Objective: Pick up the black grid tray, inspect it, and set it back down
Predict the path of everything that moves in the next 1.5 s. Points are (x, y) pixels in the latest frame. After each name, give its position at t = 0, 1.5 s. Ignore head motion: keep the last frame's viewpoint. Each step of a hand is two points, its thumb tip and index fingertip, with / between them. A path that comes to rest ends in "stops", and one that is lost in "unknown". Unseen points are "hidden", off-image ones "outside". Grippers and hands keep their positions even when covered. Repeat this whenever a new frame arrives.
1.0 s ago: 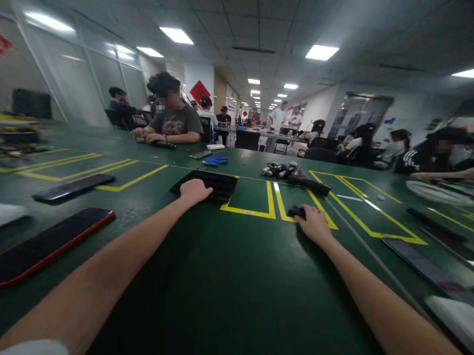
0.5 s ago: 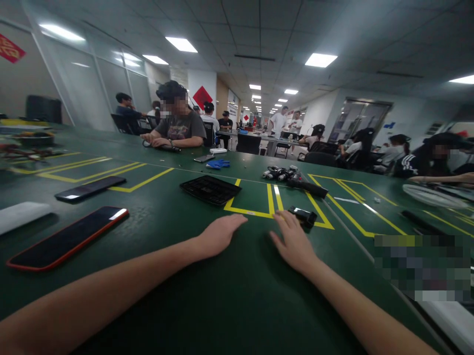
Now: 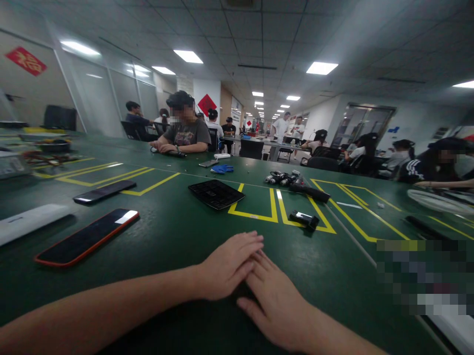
left hand: (252, 267)/(265, 247) (211, 181)/(210, 183)
right hand: (237, 308)/(230, 269) (296, 220)/(300, 212)

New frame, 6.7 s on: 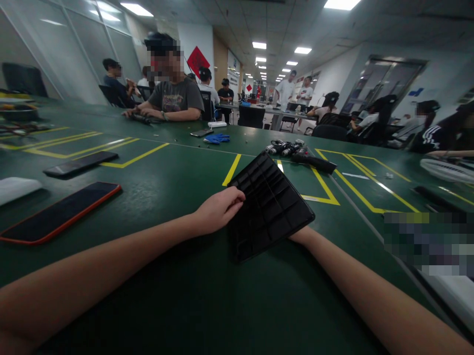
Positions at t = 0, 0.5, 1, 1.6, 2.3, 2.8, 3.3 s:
black grid tray: (267, 207) (268, 207) (251, 191) (224, 169) stops
left hand: (242, 205)/(244, 205) (234, 194)/(234, 191) (239, 195)/(231, 188) (222, 163)/(223, 158) (239, 246)/(256, 241) (257, 292)/(260, 283) (239, 219)/(234, 223)

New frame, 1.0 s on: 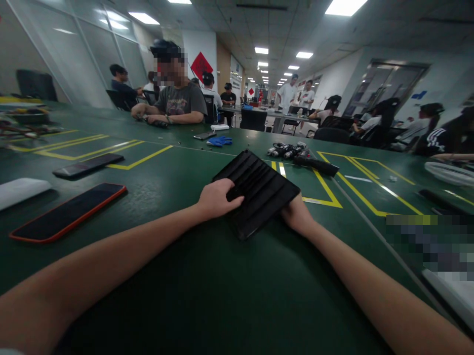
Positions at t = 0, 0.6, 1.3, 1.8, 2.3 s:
black grid tray: (253, 193) (227, 171) stops
left hand: (242, 197)/(233, 190) (225, 165)/(226, 160) (241, 248)/(259, 242) (259, 294)/(262, 285) (242, 220)/(237, 224)
right hand: (282, 200)/(275, 187) (304, 190)/(309, 178) (264, 262)/(253, 241) (272, 246)/(261, 238) (307, 192)/(304, 181)

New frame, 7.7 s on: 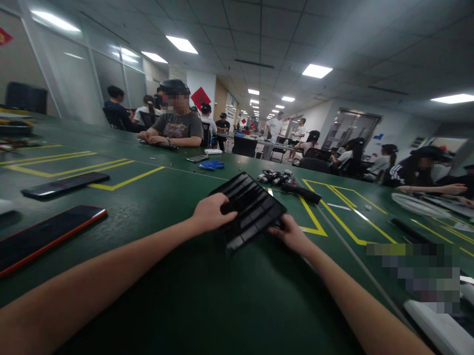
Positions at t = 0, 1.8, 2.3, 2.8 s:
black grid tray: (245, 210) (199, 193) stops

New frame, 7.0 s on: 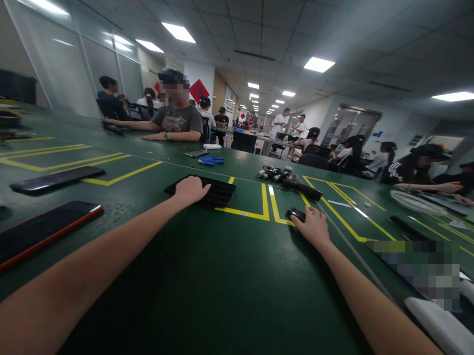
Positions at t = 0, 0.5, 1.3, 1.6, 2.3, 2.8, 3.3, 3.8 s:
black grid tray: (204, 191) (201, 193) (201, 193) (201, 193) (208, 192) (218, 200) (257, 230) (267, 245)
left hand: (210, 185)/(200, 187) (233, 237)/(242, 233) (238, 232)/(231, 224) (233, 235)/(231, 236) (209, 192)/(201, 189) (215, 203)/(205, 199) (244, 237)/(238, 229) (246, 256)/(240, 241)
right hand: (294, 215)/(303, 209) (247, 248)/(247, 231) (302, 219)/(314, 206) (298, 222)/(302, 214) (298, 221)/(301, 214) (297, 225)/(302, 212) (259, 248)/(254, 232) (261, 257)/(252, 231)

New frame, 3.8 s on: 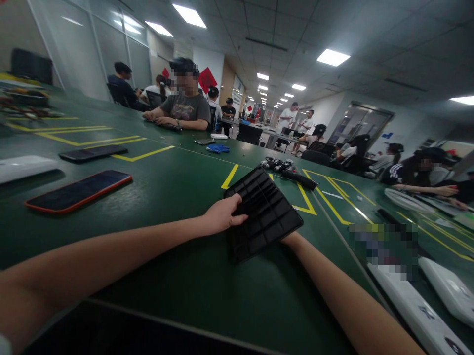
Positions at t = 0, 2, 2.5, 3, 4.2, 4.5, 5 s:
black grid tray: (261, 212) (258, 211) (257, 210) (255, 207) (201, 170) stops
left hand: (245, 218)/(241, 208) (242, 205)/(233, 211) (232, 199)/(233, 201) (240, 210)/(235, 199) (228, 214)/(239, 210) (231, 212)/(239, 209) (246, 237)/(252, 230)

